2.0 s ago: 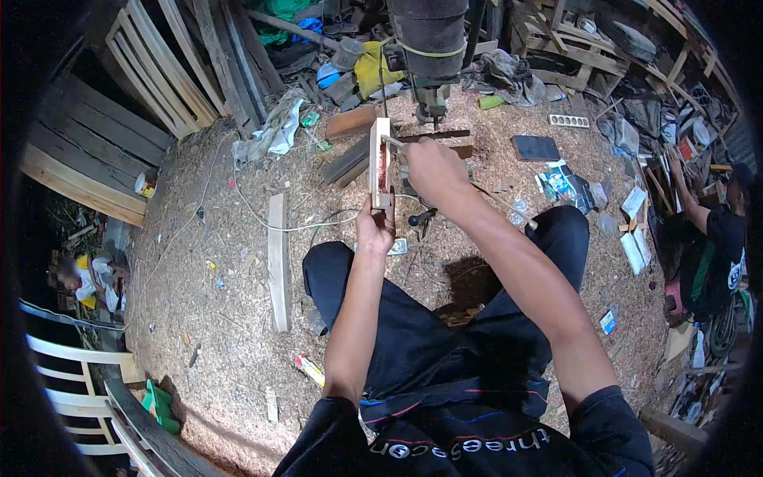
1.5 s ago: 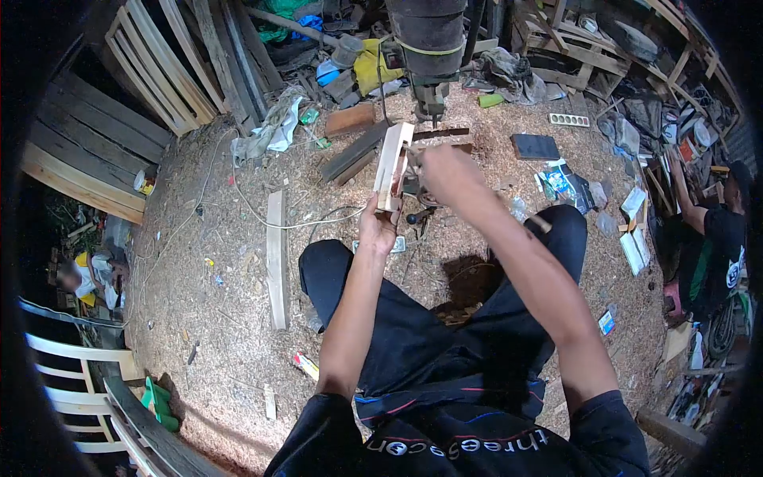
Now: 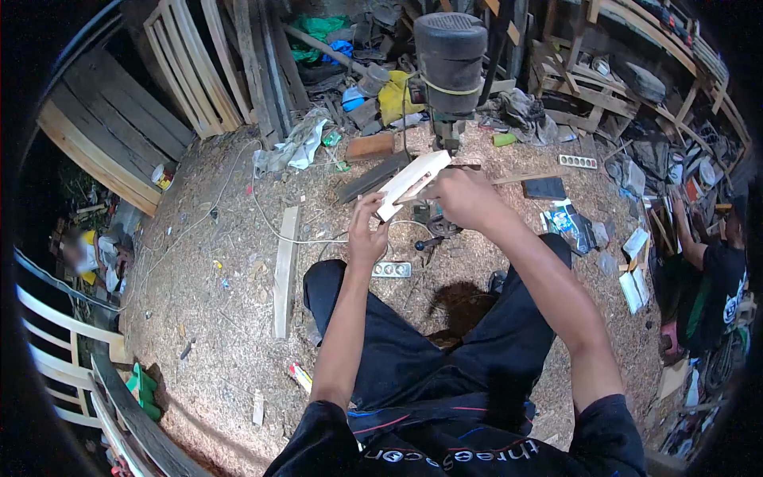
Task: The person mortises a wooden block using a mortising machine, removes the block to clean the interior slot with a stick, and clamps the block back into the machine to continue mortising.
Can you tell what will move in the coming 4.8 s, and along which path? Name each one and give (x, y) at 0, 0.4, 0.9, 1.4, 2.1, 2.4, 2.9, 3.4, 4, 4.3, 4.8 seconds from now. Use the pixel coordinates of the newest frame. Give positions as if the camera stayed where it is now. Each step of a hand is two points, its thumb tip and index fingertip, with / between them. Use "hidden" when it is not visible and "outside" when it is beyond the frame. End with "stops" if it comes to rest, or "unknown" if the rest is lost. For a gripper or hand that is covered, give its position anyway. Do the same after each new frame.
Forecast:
pale slotted wooden block: (410, 184) (421, 188) (421, 193) (427, 203) (430, 190) (439, 188) (440, 190) (437, 181) (445, 165) (448, 160) (445, 153)
thin wooden stick: (491, 184) (514, 174) (490, 191) (470, 197) (489, 259) stops
left hand: (388, 219)/(379, 204) (397, 219)/(387, 205) (394, 222)/(384, 209) (408, 223)/(396, 212) (403, 215)/(387, 202) (395, 187)/(388, 175) (388, 172)/(396, 187) (390, 184)/(381, 160) (393, 187)/(385, 154) (392, 179)/(374, 143) (390, 172)/(367, 140)
right hand: (451, 197)/(434, 193) (480, 182)/(469, 175) (464, 200)/(448, 193) (469, 202)/(457, 198) (516, 192)/(519, 167) (478, 169)/(483, 155) (484, 168)/(479, 179) (487, 167)/(490, 150) (506, 175)/(503, 142) (509, 172)/(510, 139) (497, 165)/(503, 135)

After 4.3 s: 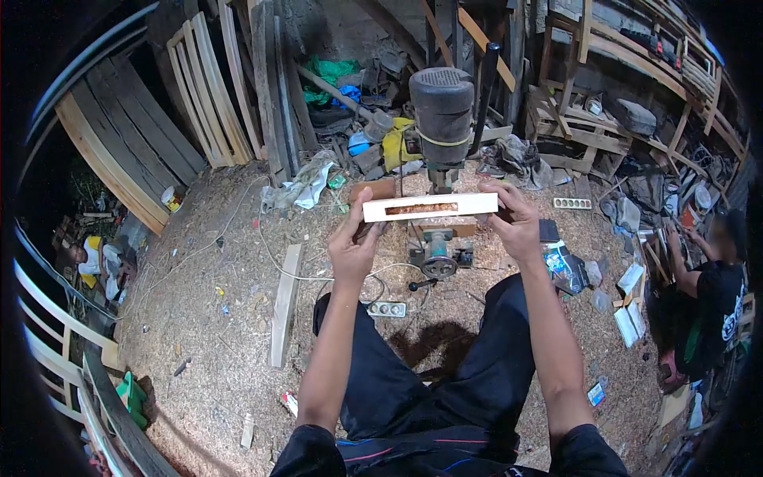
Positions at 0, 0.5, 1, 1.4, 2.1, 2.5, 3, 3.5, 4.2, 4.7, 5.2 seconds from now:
pale slotted wooden block: (429, 207) (427, 201) (412, 203) (404, 219) (398, 232) (401, 234) (410, 249) (409, 238) (379, 251) (351, 254) (422, 234)
left hand: (381, 223)/(366, 191) (379, 217)/(361, 188) (367, 216)/(356, 200) (359, 219)/(357, 220) (368, 237)/(356, 232) (361, 239)/(361, 239) (373, 247)/(371, 258) (374, 244)/(374, 247) (345, 254)/(339, 248) (318, 253)/(325, 258) (392, 233)/(393, 240)
right hand: (485, 217)/(485, 187) (473, 211)/(479, 184) (458, 202)/(462, 192) (450, 205)/(450, 211) (442, 220)/(441, 230) (442, 223)/(443, 222) (440, 242)/(447, 228) (441, 235)/(449, 221) (409, 235)/(420, 227) (370, 250)/(381, 234) (446, 224)/(455, 219)

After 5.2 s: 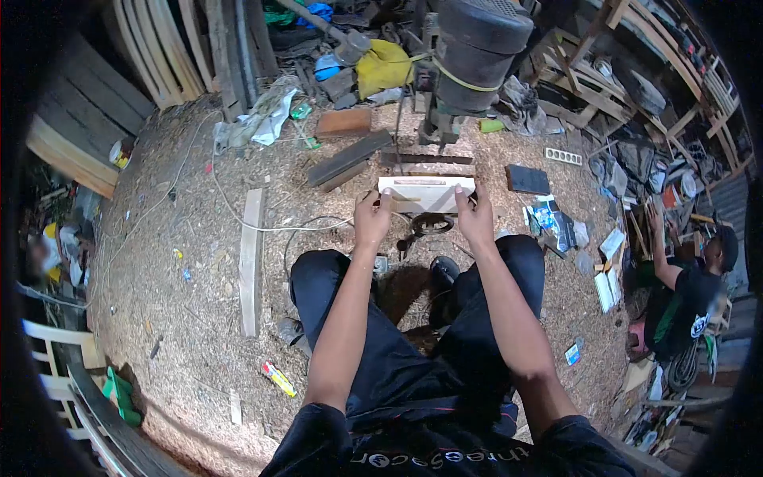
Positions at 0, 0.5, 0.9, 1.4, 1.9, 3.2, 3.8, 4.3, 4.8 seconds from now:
pale slotted wooden block: (426, 194) (447, 181) (446, 176) (449, 169) (444, 174) (448, 149) stops
left hand: (387, 191)/(385, 198) (415, 180)/(413, 177) (414, 172)/(410, 165) (418, 174)/(414, 168) (411, 170)/(405, 161) (427, 168)/(412, 146) (426, 165)/(416, 149) (425, 165)/(420, 145) (422, 166)/(411, 148)
right hand: (460, 187)/(469, 179) (480, 176)/(486, 175) (478, 171)/(483, 169) (484, 159)/(491, 154) (474, 173)/(479, 166) (479, 150)/(485, 144) (482, 150)/(488, 144) (485, 151)/(493, 143) (481, 153)/(486, 154)

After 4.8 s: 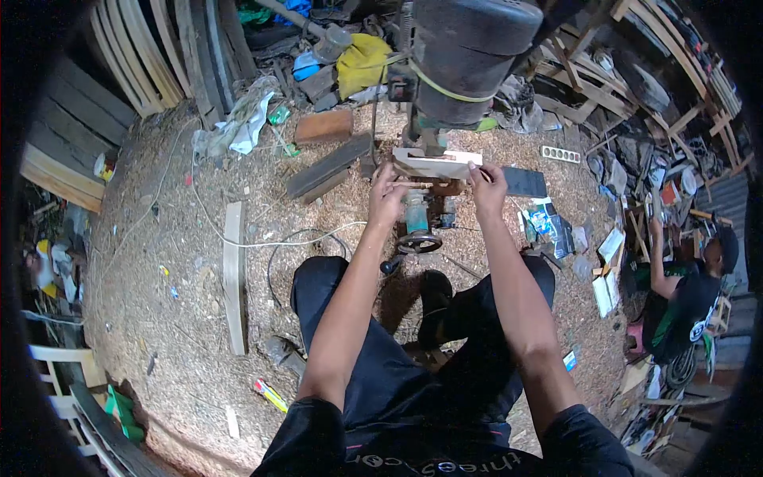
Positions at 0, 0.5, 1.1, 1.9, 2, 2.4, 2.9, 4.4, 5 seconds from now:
pale slotted wooden block: (436, 163) (438, 163) (436, 163) (436, 162) (436, 163) (428, 177) (430, 188) (329, 251) (340, 235)
left hand: (404, 185)/(391, 163) (413, 194)/(414, 192) (412, 194)/(413, 196) (412, 193)/(411, 176) (410, 192)/(405, 169) (405, 189)/(393, 173) (389, 202)/(383, 200) (273, 257)/(271, 237) (269, 248)/(288, 248)
right hand: (472, 164)/(478, 165) (471, 163)/(477, 163) (472, 162)/(478, 163) (470, 164)/(477, 163) (470, 164)/(477, 163) (472, 172)/(474, 175) (480, 184)/(484, 193) (400, 240)/(393, 206) (417, 205)/(399, 207)

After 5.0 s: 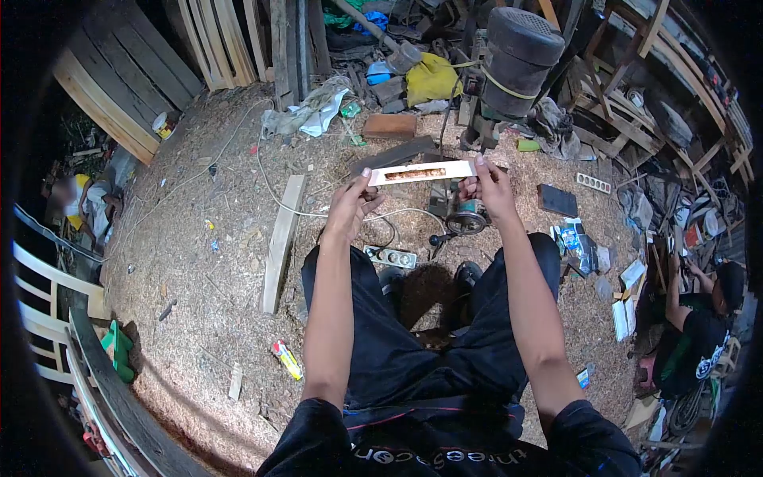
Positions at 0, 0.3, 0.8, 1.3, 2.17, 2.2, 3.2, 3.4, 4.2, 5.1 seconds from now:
pale slotted wooden block: (420, 173) (424, 171) (429, 170) (473, 195) (524, 180) (525, 179) (506, 174) (503, 178) (483, 173) (478, 171)
left hand: (363, 170)/(373, 179) (365, 169)/(373, 180) (367, 166)/(380, 172) (438, 174)/(431, 189) (496, 179)/(489, 170) (498, 178)/(491, 170) (486, 179)/(480, 166) (477, 177)/(470, 166) stops
right hand: (480, 157)/(464, 164) (485, 158)/(467, 167) (487, 161)/(471, 165) (512, 191)/(504, 204) (556, 180)/(555, 189) (557, 179)/(556, 189) (531, 170)/(534, 176) (527, 173)/(531, 183) (511, 168)/(514, 178) (510, 170)/(507, 177)

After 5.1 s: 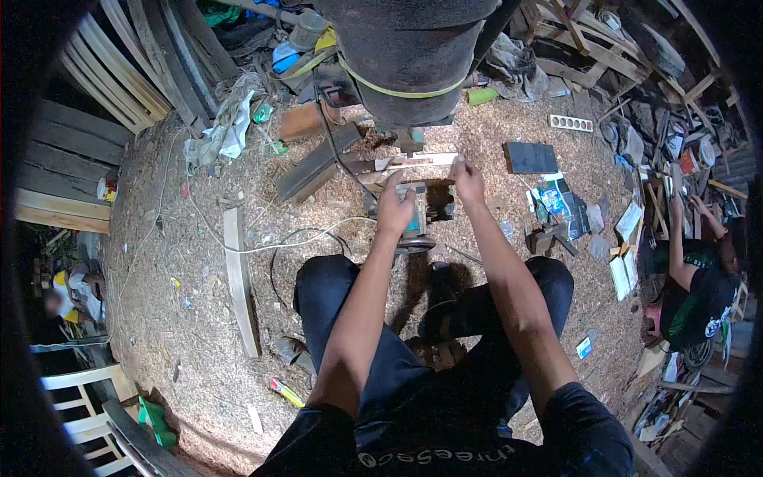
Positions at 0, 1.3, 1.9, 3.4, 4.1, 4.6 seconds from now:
pale slotted wooden block: (416, 162) (415, 168) (410, 167) (396, 167) (390, 167) (390, 169)
left hand: (412, 189)/(400, 172) (396, 233)/(391, 229) (399, 230)/(394, 225) (377, 227)/(376, 215) (354, 186)/(351, 176) (351, 194)/(351, 185)
right hand: (457, 157)/(457, 162) (453, 192)/(462, 185) (450, 163)/(454, 160) (430, 163)/(440, 161) (431, 163)/(436, 163) (437, 165)/(444, 160)

